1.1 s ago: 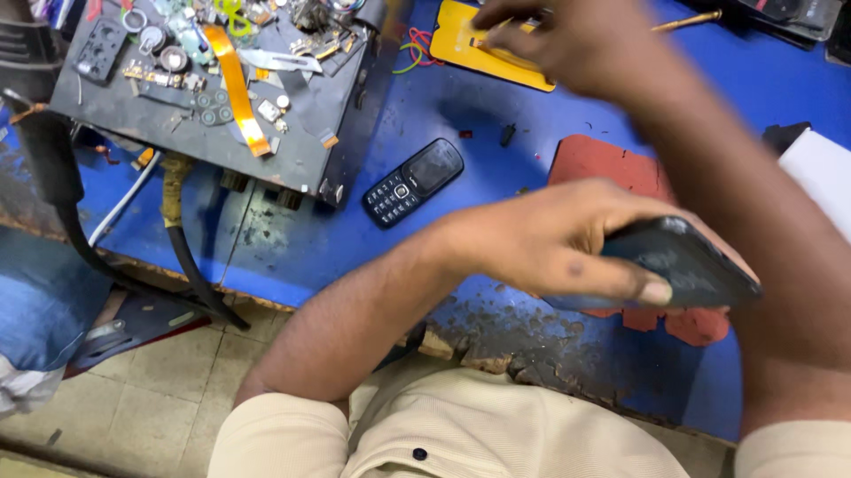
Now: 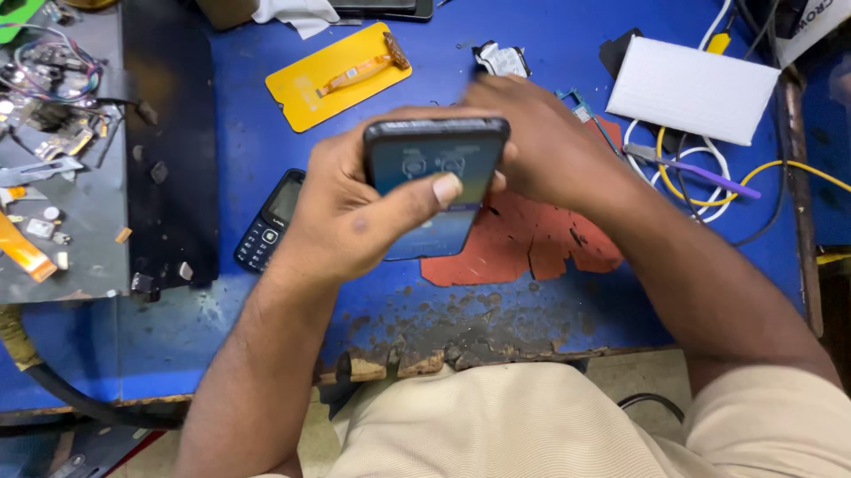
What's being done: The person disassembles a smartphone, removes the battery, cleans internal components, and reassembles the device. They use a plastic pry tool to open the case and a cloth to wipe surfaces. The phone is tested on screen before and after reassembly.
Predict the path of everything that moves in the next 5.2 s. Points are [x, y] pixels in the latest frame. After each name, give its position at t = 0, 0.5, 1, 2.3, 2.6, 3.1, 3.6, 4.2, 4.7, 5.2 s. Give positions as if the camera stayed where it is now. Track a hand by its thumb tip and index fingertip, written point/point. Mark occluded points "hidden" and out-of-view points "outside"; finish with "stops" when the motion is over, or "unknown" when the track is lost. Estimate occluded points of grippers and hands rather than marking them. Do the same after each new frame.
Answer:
black smartphone: [432, 186] [469, 170] [503, 202] [234, 127] [286, 176] [513, 182] [521, 204] [516, 205] [442, 138] [562, 172]
yellow-green rubber band: hidden [522, 189] [611, 157] [386, 192] [398, 246] [528, 190] [553, 202] [533, 205] [461, 129] [566, 157]
left hand: [449, 191]/[470, 129] [494, 153]/[500, 110] [526, 189]/[531, 148] [59, 68]/[99, 47] [168, 149]/[190, 62] [530, 178]/[539, 125] [552, 208]/[564, 156] [544, 202]/[557, 152] [454, 103]/[423, 46] [514, 205]/[519, 157]
right hand: [473, 164]/[476, 128] [541, 179]/[539, 171] [639, 168]/[630, 165] [629, 204]/[618, 254] [564, 180]/[513, 173] [530, 219]/[510, 158] [575, 181]/[567, 150] [561, 186]/[560, 156] [500, 217]/[494, 184] [576, 151]/[591, 119]

